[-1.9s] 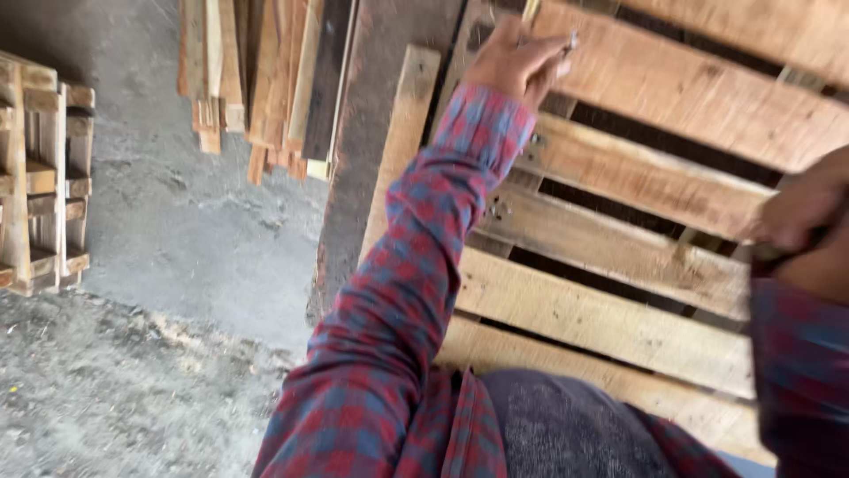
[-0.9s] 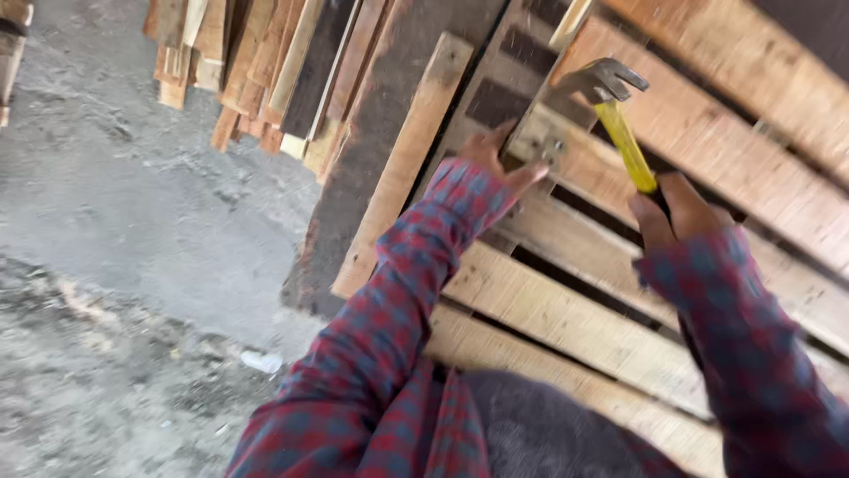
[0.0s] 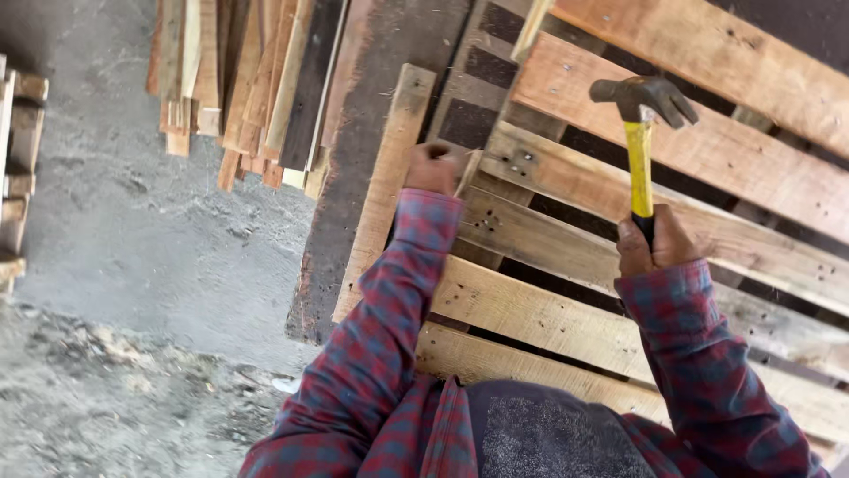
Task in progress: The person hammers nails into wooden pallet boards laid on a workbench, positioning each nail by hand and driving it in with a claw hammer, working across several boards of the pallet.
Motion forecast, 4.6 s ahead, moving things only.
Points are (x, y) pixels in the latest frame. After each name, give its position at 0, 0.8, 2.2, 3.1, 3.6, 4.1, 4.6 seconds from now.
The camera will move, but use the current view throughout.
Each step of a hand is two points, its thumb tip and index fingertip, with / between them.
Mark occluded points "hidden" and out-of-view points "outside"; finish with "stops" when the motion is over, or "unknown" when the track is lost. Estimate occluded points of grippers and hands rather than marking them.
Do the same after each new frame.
yellow-handled claw hammer: (639, 159) (618, 209) (625, 206) outside outside (843, 79) (654, 40)
left hand: (458, 167)/(448, 140) outside outside (578, 1)/outside (580, 1)/outside (525, 141)/(471, 100) (525, 145)/(483, 110)
right hand: (623, 224)/(629, 228) (608, 261)/(603, 270) (611, 257)/(603, 268) (805, 83)/(795, 85) (744, 88)/(737, 89) (693, 109)/(701, 108) (667, 94)/(681, 94)

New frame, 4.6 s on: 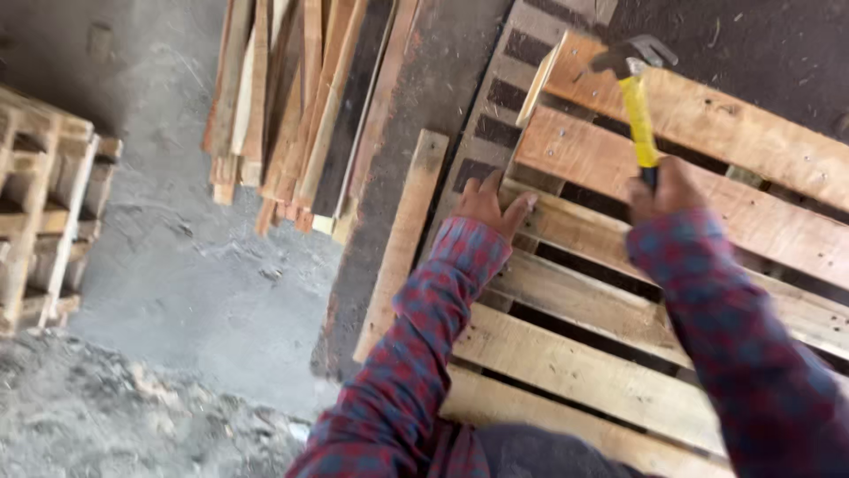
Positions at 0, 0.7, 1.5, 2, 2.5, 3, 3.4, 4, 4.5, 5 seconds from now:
yellow-handled claw hammer: (638, 114) (650, 121) (616, 132) (672, 350) (769, 430) outside outside outside outside outside
bunch of steel nails: hidden hidden hidden (397, 198) (615, 319) (763, 302) outside hidden hidden hidden
left hand: (533, 199)/(495, 168) (534, 192)/(495, 173) (529, 194)/(485, 171) (394, 173)/(393, 160) (608, 300)/(616, 304) outside outside outside outside outside
right hand: (653, 159)/(668, 157) (638, 182)/(655, 178) (622, 189)/(640, 185) (675, 404)/(680, 404) outside outside outside outside outside outside

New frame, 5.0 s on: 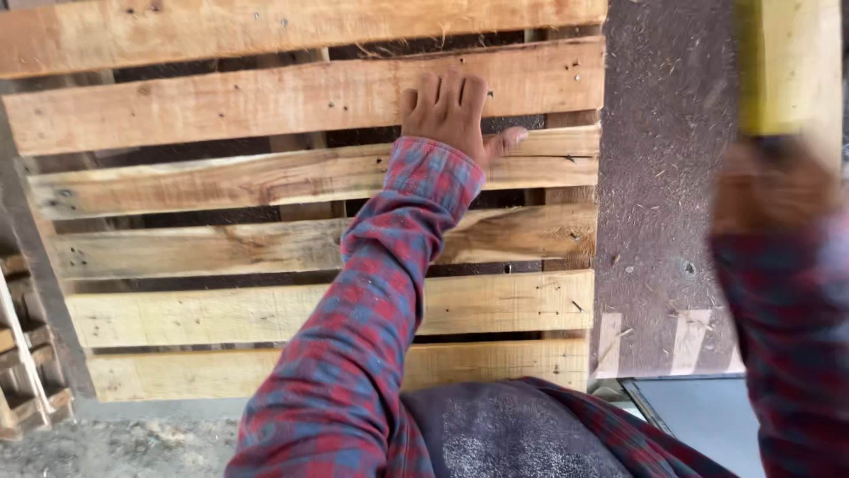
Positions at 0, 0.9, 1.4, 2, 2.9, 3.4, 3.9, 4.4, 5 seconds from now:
yellow-handled claw hammer: (776, 60) (687, 174) (806, 81) (681, 82) (665, 138) (659, 160) (821, 297) (811, 322) (687, 204)
steel nail: hidden (577, 24) (598, 39) (587, 47) hidden hidden hidden hidden hidden
left hand: (522, 135)/(473, 91) (584, 38)/(593, 25) (591, 50)/(596, 32) (508, 70)/(498, 55) (509, 67)/(496, 44) (520, 110)/(509, 78) (532, 199)/(536, 122) stops
right hand: (701, 163)/(705, 171) (666, 243)/(666, 251) (744, 162)/(740, 153) (698, 155)/(706, 157) (748, 125)/(756, 123) (668, 223)/(675, 231) (768, 284)/(736, 286) (680, 288)/(693, 273) (665, 253)/(666, 263)

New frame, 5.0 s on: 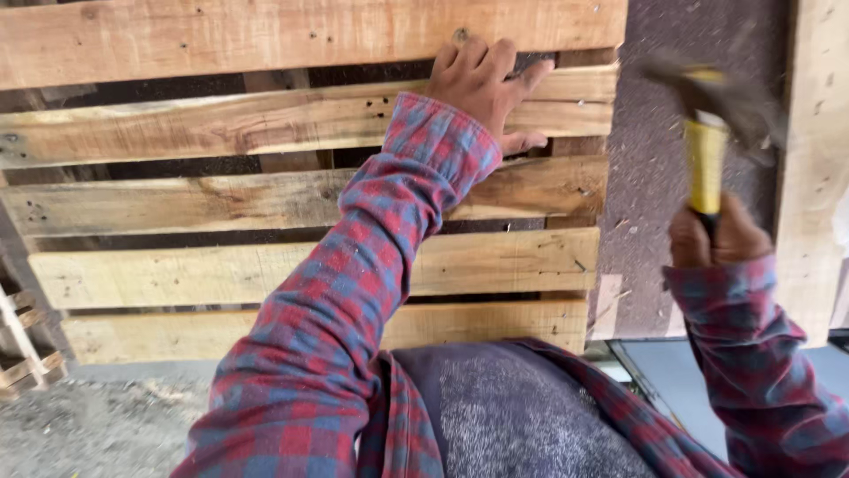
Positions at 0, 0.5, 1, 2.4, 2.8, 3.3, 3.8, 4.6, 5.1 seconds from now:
yellow-handled claw hammer: (706, 157) (655, 145) (665, 181) (653, 176) (723, 146) (809, 162) (811, 135) (712, 138) (659, 140)
steel nail: hidden hidden hidden (586, 62) (592, 68) (602, 67) (590, 78) stops
left hand: (543, 150)/(545, 65) (530, 142)/(544, 48) (504, 45)/(530, 27) (584, 73)/(584, 58) (588, 81)/(593, 63) (587, 77)/(590, 59) (537, 91)/(531, 74) (514, 95)/(512, 94) (512, 87)/(513, 88)
right hand: (677, 210)/(676, 221) (655, 211)/(656, 225) (656, 232)/(649, 244) (652, 232)/(650, 238) (713, 217)/(712, 216) (705, 198)/(711, 213) (763, 202)/(749, 228) (759, 194)/(751, 204) (692, 206)/(702, 217)

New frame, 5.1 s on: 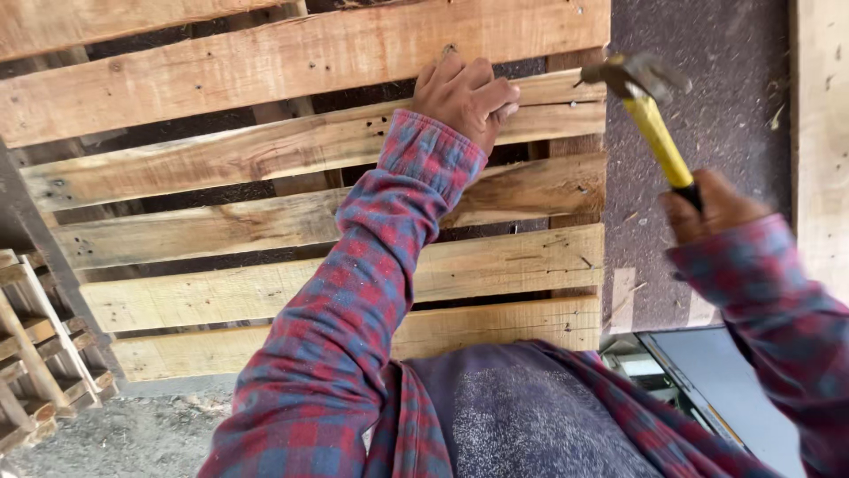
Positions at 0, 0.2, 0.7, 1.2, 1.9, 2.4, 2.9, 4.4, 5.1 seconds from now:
yellow-handled claw hammer: (657, 135) (671, 135) (706, 135) (679, 132) (638, 159) (630, 191) (621, 189) (668, 212) (659, 183)
bunch of steel nails: hidden hidden hidden hidden (486, 74) (521, 71) (529, 112) hidden hidden
left hand: (507, 97)/(507, 98) (505, 101)/(505, 107) (511, 105)/(509, 103) (505, 114)/(514, 99) (480, 95)/(492, 74) (524, 85)/(538, 64) (543, 120)/(552, 85) (540, 152)/(521, 72) (535, 138)/(521, 60)
right hand: (694, 199)/(707, 208) (745, 206)/(740, 207) (701, 203)/(704, 207) (676, 197)/(687, 210) (655, 217)/(657, 228) (643, 240)/(645, 252) (631, 239)/(633, 249) (699, 228)/(711, 202) (687, 205)/(692, 209)

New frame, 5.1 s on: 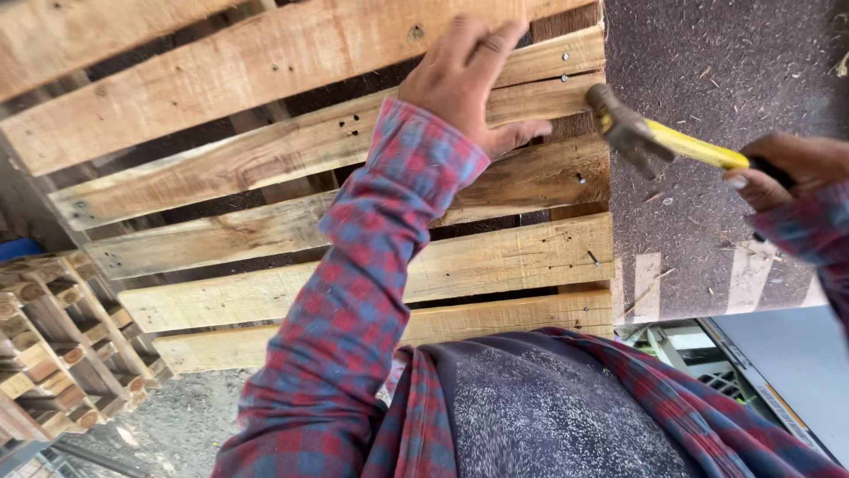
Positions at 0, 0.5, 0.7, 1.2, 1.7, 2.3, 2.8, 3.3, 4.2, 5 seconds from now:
yellow-handled claw hammer: (692, 147) (670, 142) (664, 140) (668, 134) (718, 151) (684, 166) (734, 155) (684, 177) (695, 90) (727, 68)
steel nail: hidden (472, 90) (478, 110) (551, 84) (572, 88) (574, 92) (570, 95) (570, 95) (570, 95) hidden
left hand: (529, 114)/(502, 24) (466, 97)/(466, 59) (474, 93)/(472, 74) (554, 91)/(561, 71) (563, 96)/(579, 77) (569, 94)/(576, 87) (531, 126)/(512, 22) (541, 127)/(508, 39) (552, 122)/(544, 44) (493, 98)/(462, 86)
right hand: (727, 173)/(736, 175) (683, 207)/(706, 185) (676, 200)/(698, 187) (678, 194)/(702, 181) (735, 225)/(746, 192) (710, 230)/(720, 209) (733, 226)/(751, 213) (686, 229)/(680, 227) (685, 170)/(688, 144) (761, 128)/(754, 96)

